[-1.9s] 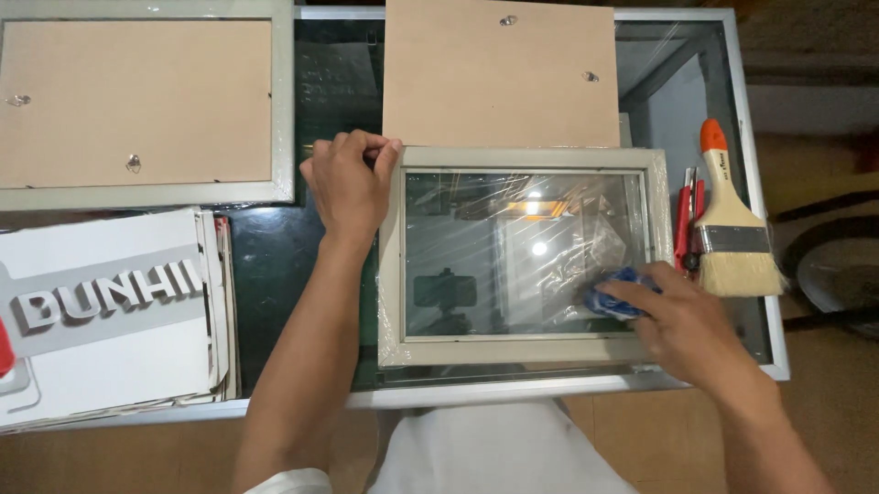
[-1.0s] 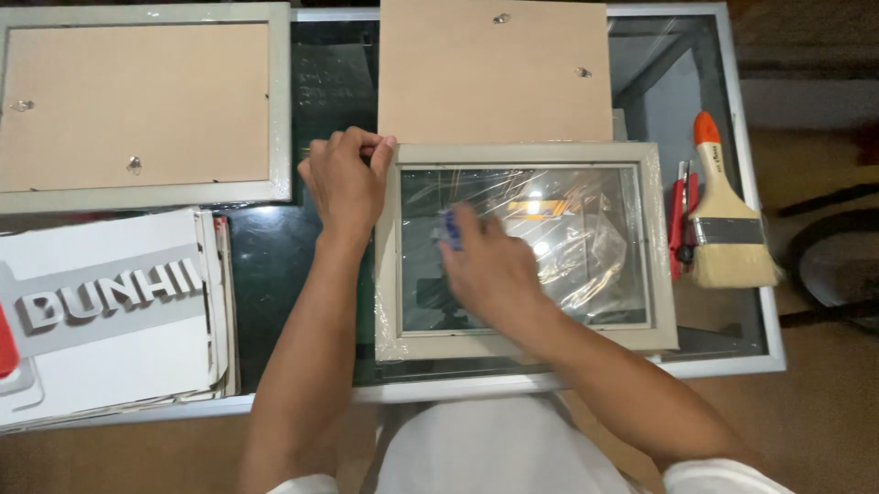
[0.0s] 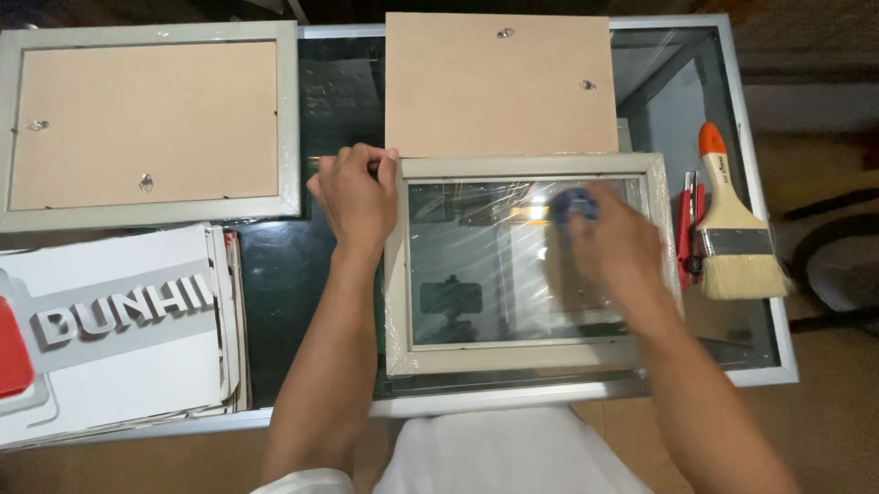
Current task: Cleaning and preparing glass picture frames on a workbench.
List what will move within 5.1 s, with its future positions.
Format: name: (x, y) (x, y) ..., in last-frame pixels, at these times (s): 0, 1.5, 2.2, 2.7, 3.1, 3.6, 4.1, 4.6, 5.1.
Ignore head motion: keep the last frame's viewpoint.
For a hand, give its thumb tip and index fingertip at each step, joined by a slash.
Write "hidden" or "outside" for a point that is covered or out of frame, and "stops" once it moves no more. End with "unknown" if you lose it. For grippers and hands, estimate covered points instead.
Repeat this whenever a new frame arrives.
blue cleaning cloth: (574, 207) (427, 191) (633, 227) (546, 307) (498, 316) (493, 296) (633, 258) (451, 246) (457, 225)
right hand: (579, 222)/(587, 197) (445, 205)/(448, 192) (648, 232)/(638, 220) (569, 326)/(531, 291) (526, 340)/(486, 313) (505, 318)/(479, 273) (629, 265)/(634, 238) (458, 259)/(456, 228) (460, 241)/(471, 207)

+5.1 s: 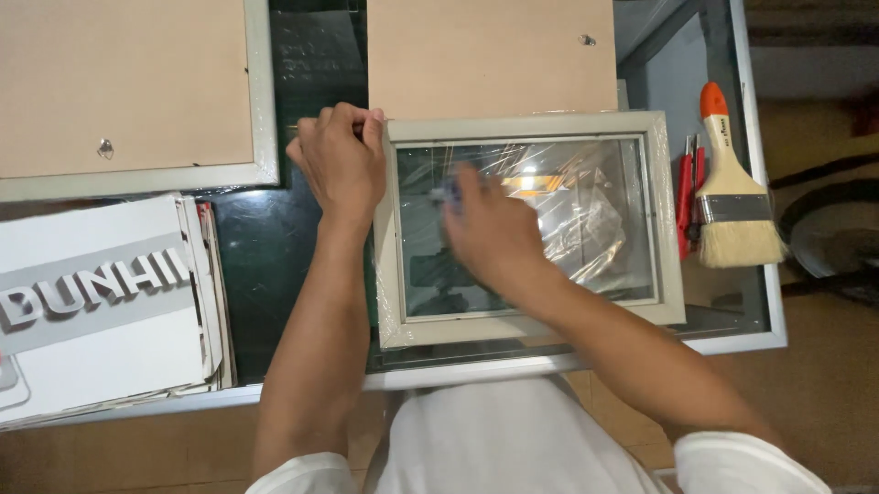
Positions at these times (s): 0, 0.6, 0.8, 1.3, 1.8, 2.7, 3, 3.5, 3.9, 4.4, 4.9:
blue cleaning cloth: (449, 193) (548, 160) (408, 163) (439, 310) (488, 157) (645, 294) (442, 293) (627, 276) (441, 242) (459, 216) (621, 184)
right hand: (452, 210)/(463, 174) (550, 175)/(561, 156) (417, 187)/(408, 158) (452, 324)/(428, 298) (505, 167)/(492, 151) (672, 314)/(636, 280) (458, 308)/(437, 293) (643, 302)/(613, 278) (451, 269)/(430, 230) (463, 234)/(470, 212) (616, 194)/(636, 182)

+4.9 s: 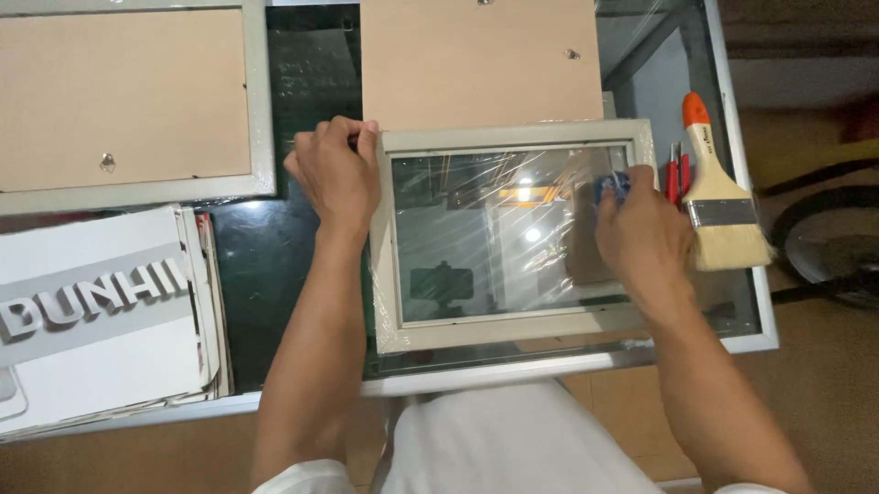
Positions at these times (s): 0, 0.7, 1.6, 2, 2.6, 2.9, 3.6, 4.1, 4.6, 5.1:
blue cleaning cloth: (613, 189) (617, 167) (416, 230) (517, 163) (635, 261) (609, 290) (650, 284) (488, 240) (428, 225) (579, 175)
right hand: (608, 199)/(628, 187) (616, 174)/(635, 163) (426, 243)/(408, 221) (535, 180)/(527, 163) (637, 261)/(638, 263) (637, 297)/(601, 269) (668, 295)/(651, 274) (494, 255)/(489, 222) (425, 247)/(425, 214) (576, 186)/(596, 164)

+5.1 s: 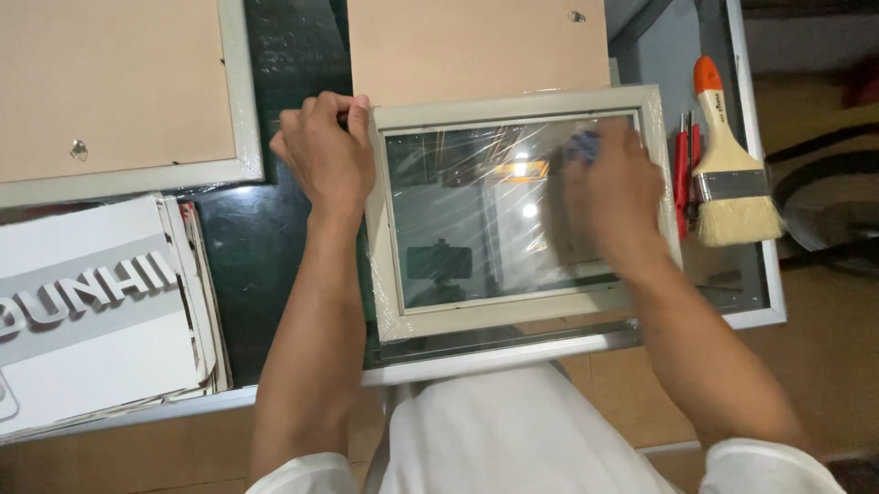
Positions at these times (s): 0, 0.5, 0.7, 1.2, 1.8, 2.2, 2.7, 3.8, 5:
blue cleaning cloth: (582, 147) (590, 132) (627, 128) (632, 181) (613, 125) (678, 118) (492, 140) (519, 202) (501, 220)
left hand: (364, 98)/(353, 112) (360, 98)/(355, 112) (359, 97)/(354, 114) (365, 102)/(356, 115) (365, 104)/(356, 112) (364, 99)/(356, 106) (357, 96)/(357, 106) (500, 177)/(516, 111) (498, 173)/(513, 181)
right hand: (579, 159)/(600, 135) (593, 140)/(606, 115) (633, 134)/(647, 116) (623, 187)/(638, 164) (606, 135)/(630, 118) (685, 92)/(680, 83) (486, 153)/(502, 123) (535, 170)/(511, 159) (524, 189)/(494, 195)

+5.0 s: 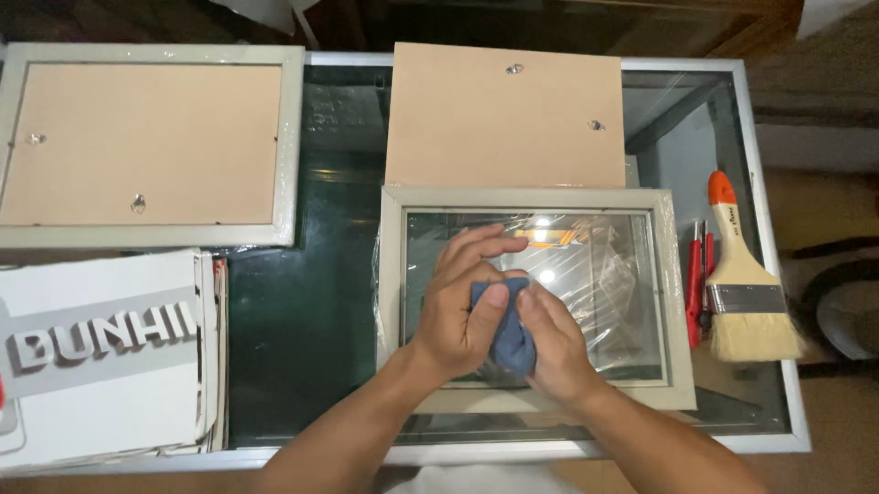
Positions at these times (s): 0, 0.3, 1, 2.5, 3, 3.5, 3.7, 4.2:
blue cleaning cloth: (507, 324) (505, 325) (641, 229) (526, 268) (606, 292) (635, 325) (519, 293) (618, 262)
left hand: (505, 288)/(521, 290) (503, 291)/(517, 243) (393, 207)/(378, 184) (406, 204)/(390, 190) (406, 205)/(390, 190) (400, 204)/(391, 188) (406, 204)/(392, 190) (408, 206)/(393, 190)
right hand: (533, 292)/(503, 294) (530, 286)/(500, 297) (636, 230)/(661, 230) (508, 276)/(537, 267) (589, 302)/(616, 295) (636, 324)/(648, 307) (510, 305)/(525, 290) (609, 273)/(629, 261)

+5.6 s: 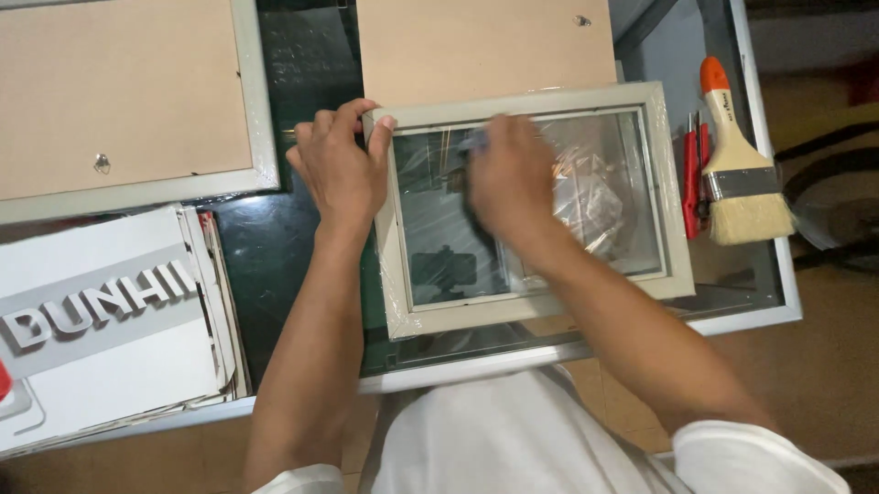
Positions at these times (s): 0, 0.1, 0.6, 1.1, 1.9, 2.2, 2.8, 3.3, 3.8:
blue cleaning cloth: (475, 143) (397, 157) (511, 141) (624, 139) (394, 199) (626, 173) (632, 176) (550, 202) (485, 241)
right hand: (477, 154)/(486, 138) (400, 174)/(410, 153) (507, 154)/(519, 140) (619, 148)/(635, 134) (404, 202)/(411, 193) (626, 183)/(639, 164) (630, 189)/(646, 166) (549, 211)/(556, 190) (490, 258)/(488, 227)

